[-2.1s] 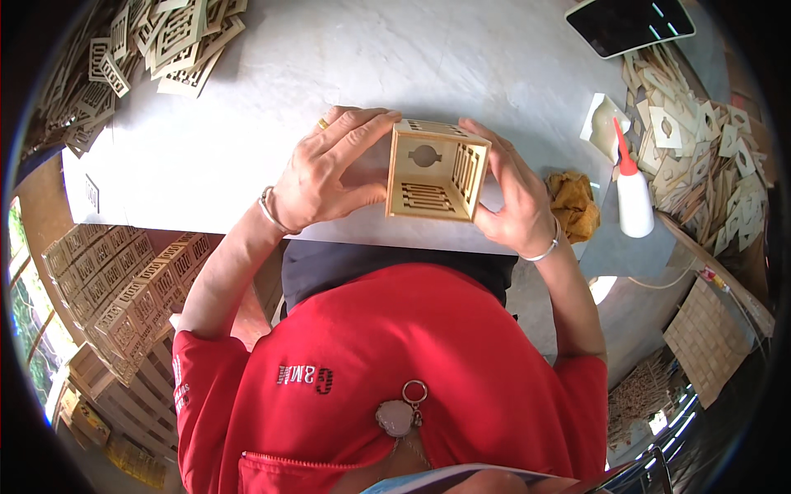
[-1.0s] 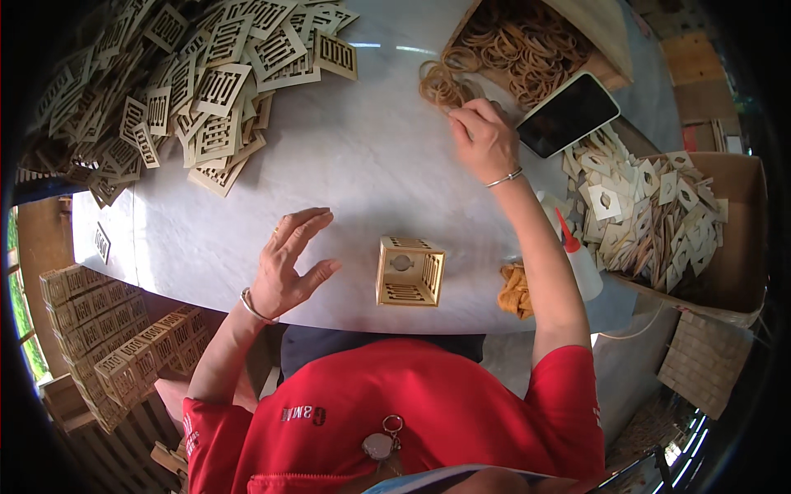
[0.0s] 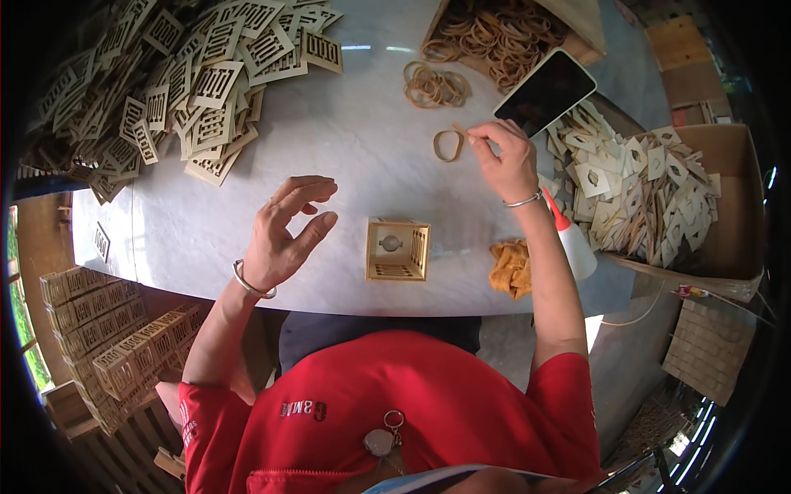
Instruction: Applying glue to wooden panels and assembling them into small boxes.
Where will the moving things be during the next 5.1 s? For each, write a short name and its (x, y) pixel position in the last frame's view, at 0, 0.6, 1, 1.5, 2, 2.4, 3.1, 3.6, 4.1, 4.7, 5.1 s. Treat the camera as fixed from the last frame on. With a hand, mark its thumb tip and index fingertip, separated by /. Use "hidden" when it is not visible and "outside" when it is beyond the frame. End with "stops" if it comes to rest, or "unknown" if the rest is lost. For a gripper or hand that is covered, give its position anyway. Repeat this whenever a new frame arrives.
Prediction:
small slotted wooden box: (397, 249) (397, 249) (397, 249) (397, 249) (399, 251) (401, 250) (401, 250) (400, 241) (388, 239) (399, 231) (388, 235)
tan rubber band: (462, 130) (413, 261) (387, 243) (397, 243) hidden hidden hidden hidden hidden hidden hidden
tan rubber band: (447, 144) (447, 144) (447, 144) (447, 144) (447, 144) (448, 153) (399, 230) (397, 232) hidden hidden hidden
left hand: (334, 214)/(333, 188) (370, 251)/(342, 275) (321, 253)/(309, 258) (350, 250)/(352, 241) (357, 253)/(366, 243) (349, 231)/(349, 208) (364, 274)/(352, 239) (365, 274)/(351, 245) (358, 265)/(351, 265) (365, 254)/(368, 247) (360, 260)/(364, 250)
right hand: (473, 136)/(474, 132) (439, 241)/(465, 251) (456, 277)/(475, 273) (429, 262)/(432, 248) (441, 246)/(440, 236) (452, 164)/(454, 158) (441, 279)/(458, 248) (430, 278)/(448, 253) (408, 271)/(427, 266) (417, 251)/(429, 232) (383, 262)/(386, 257)

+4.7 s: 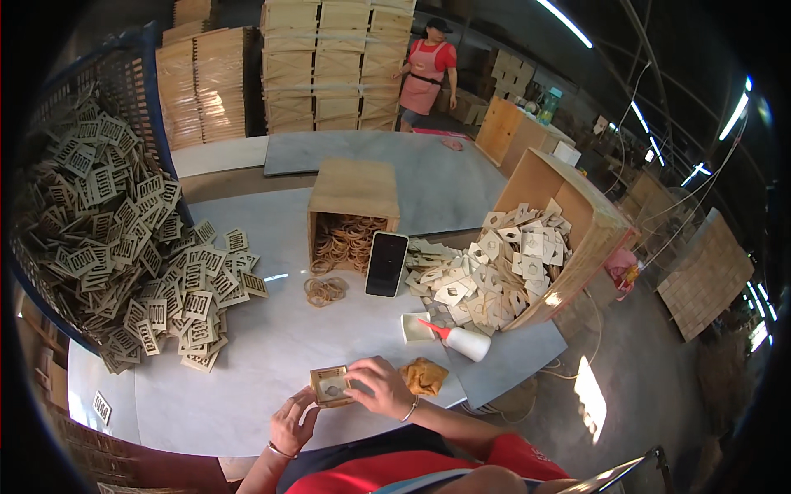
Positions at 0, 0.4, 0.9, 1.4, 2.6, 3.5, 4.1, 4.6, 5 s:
small slotted wooden box: (331, 387) (328, 394) (333, 379) (328, 385) (333, 390) (339, 393) (342, 398) stops
left hand: (316, 408)/(314, 400) (315, 415)/(314, 405) (350, 407)/(336, 385) (356, 401)/(345, 390) (320, 394)/(311, 375) (312, 374)/(315, 370) (325, 419)/(309, 377) stops
right hand: (347, 393)/(348, 379) (331, 412)/(331, 408) (345, 367)/(352, 358) (346, 372)/(346, 367) (327, 375)/(331, 373) (344, 363)/(341, 371) (362, 409)/(344, 369) stops

